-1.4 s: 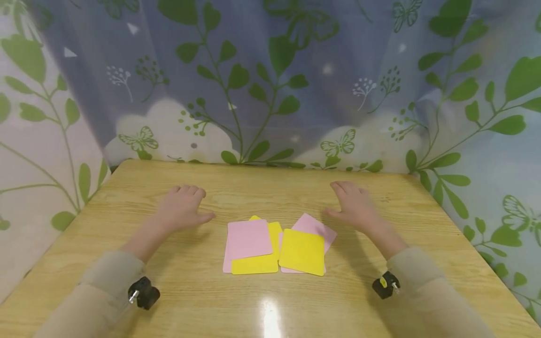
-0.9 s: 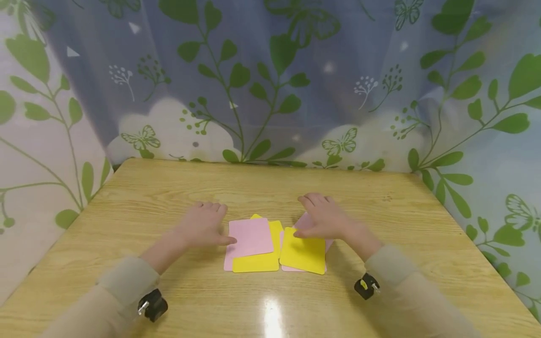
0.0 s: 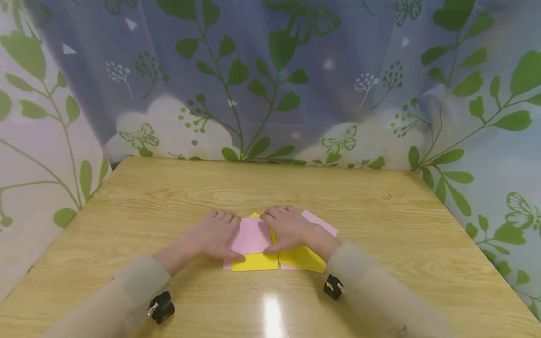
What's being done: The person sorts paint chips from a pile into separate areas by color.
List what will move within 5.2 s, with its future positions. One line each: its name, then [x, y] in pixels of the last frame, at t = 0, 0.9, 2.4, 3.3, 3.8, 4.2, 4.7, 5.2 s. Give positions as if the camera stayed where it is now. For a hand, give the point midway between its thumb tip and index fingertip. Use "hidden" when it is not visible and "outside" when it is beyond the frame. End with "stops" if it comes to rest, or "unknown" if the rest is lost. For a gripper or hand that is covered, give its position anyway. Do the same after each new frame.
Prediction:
pink square paint chip: [251, 236] [251, 235] [250, 235] [252, 235] [251, 235] [251, 235] [249, 231] [244, 226]
right hand: [263, 231] [260, 231] [261, 231] [262, 231] [260, 232] [259, 234] [256, 229] [252, 223]

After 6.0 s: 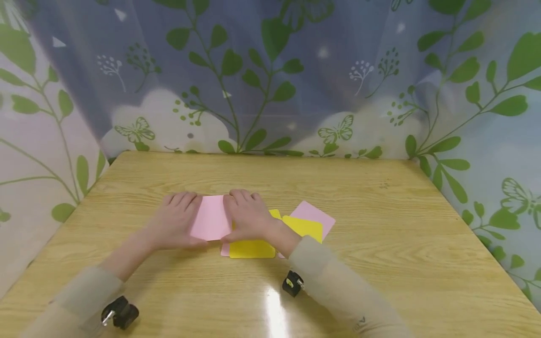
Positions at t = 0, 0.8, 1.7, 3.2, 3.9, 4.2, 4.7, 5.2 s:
pink square paint chip: [211, 218] [186, 226] [184, 233] [182, 229] stops
yellow square paint chip: [252, 247] [252, 247] [252, 247] [252, 247] [261, 239] stops
left hand: [208, 218] [185, 224] [185, 229] [238, 221] [246, 235] stops
right hand: [226, 217] [202, 226] [201, 233] [259, 216] [266, 234] stops

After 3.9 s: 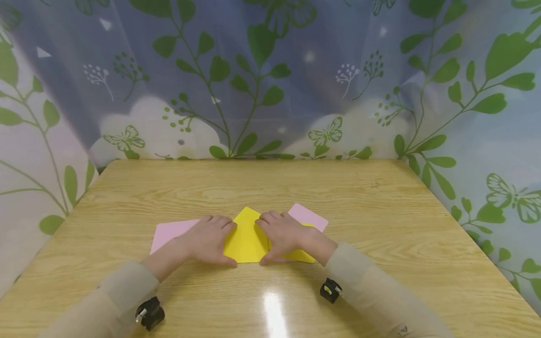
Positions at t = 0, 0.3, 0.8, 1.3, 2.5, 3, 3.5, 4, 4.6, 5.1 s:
yellow square paint chip: [247, 242] [247, 242] [246, 242] [246, 241] [242, 238] [237, 236] [236, 232] [260, 228] [299, 228] [331, 231]
left hand: [239, 239] [239, 239] [239, 238] [239, 240] [237, 234] [234, 233] [237, 230] [257, 227] [290, 225] [320, 229]

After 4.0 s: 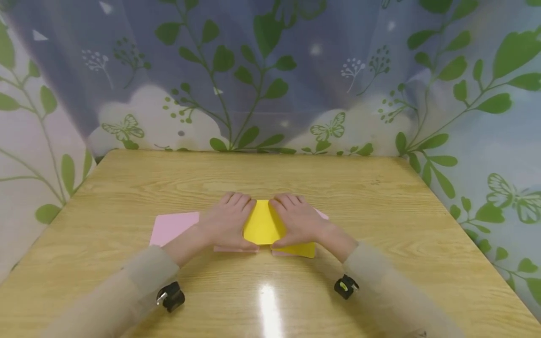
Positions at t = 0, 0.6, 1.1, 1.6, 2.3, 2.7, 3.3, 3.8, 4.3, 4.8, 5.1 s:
yellow square paint chip: [263, 223] [303, 224] [335, 227] [356, 229] [376, 237] [376, 237] [374, 233] stops
yellow square paint chip: [295, 248] [295, 248] [295, 248] [295, 248] [295, 248] [295, 248] [295, 248] [295, 248] [295, 248] [298, 235] [298, 235]
left hand: [258, 221] [291, 220] [320, 225] [342, 227] [357, 236] [358, 234] [338, 214] [305, 208] [287, 224] [286, 230] [285, 230]
right hand: [272, 221] [310, 220] [336, 226] [357, 231] [372, 235] [372, 234] [362, 220] [340, 211] [318, 217] [305, 230] [304, 234]

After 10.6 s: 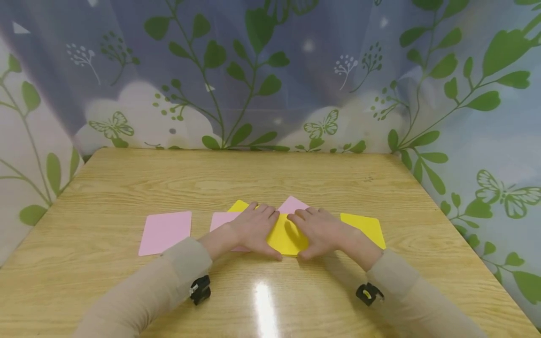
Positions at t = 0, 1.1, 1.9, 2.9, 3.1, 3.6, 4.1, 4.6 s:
yellow square paint chip: [287, 235] [326, 226] [367, 227] [367, 233] stops
left hand: [280, 230] [315, 224] [349, 225] [353, 229] [347, 222] [315, 207] [281, 210] [249, 218]
right hand: [293, 231] [327, 227] [366, 227] [367, 232] [362, 224] [339, 215] [310, 212] [280, 212]

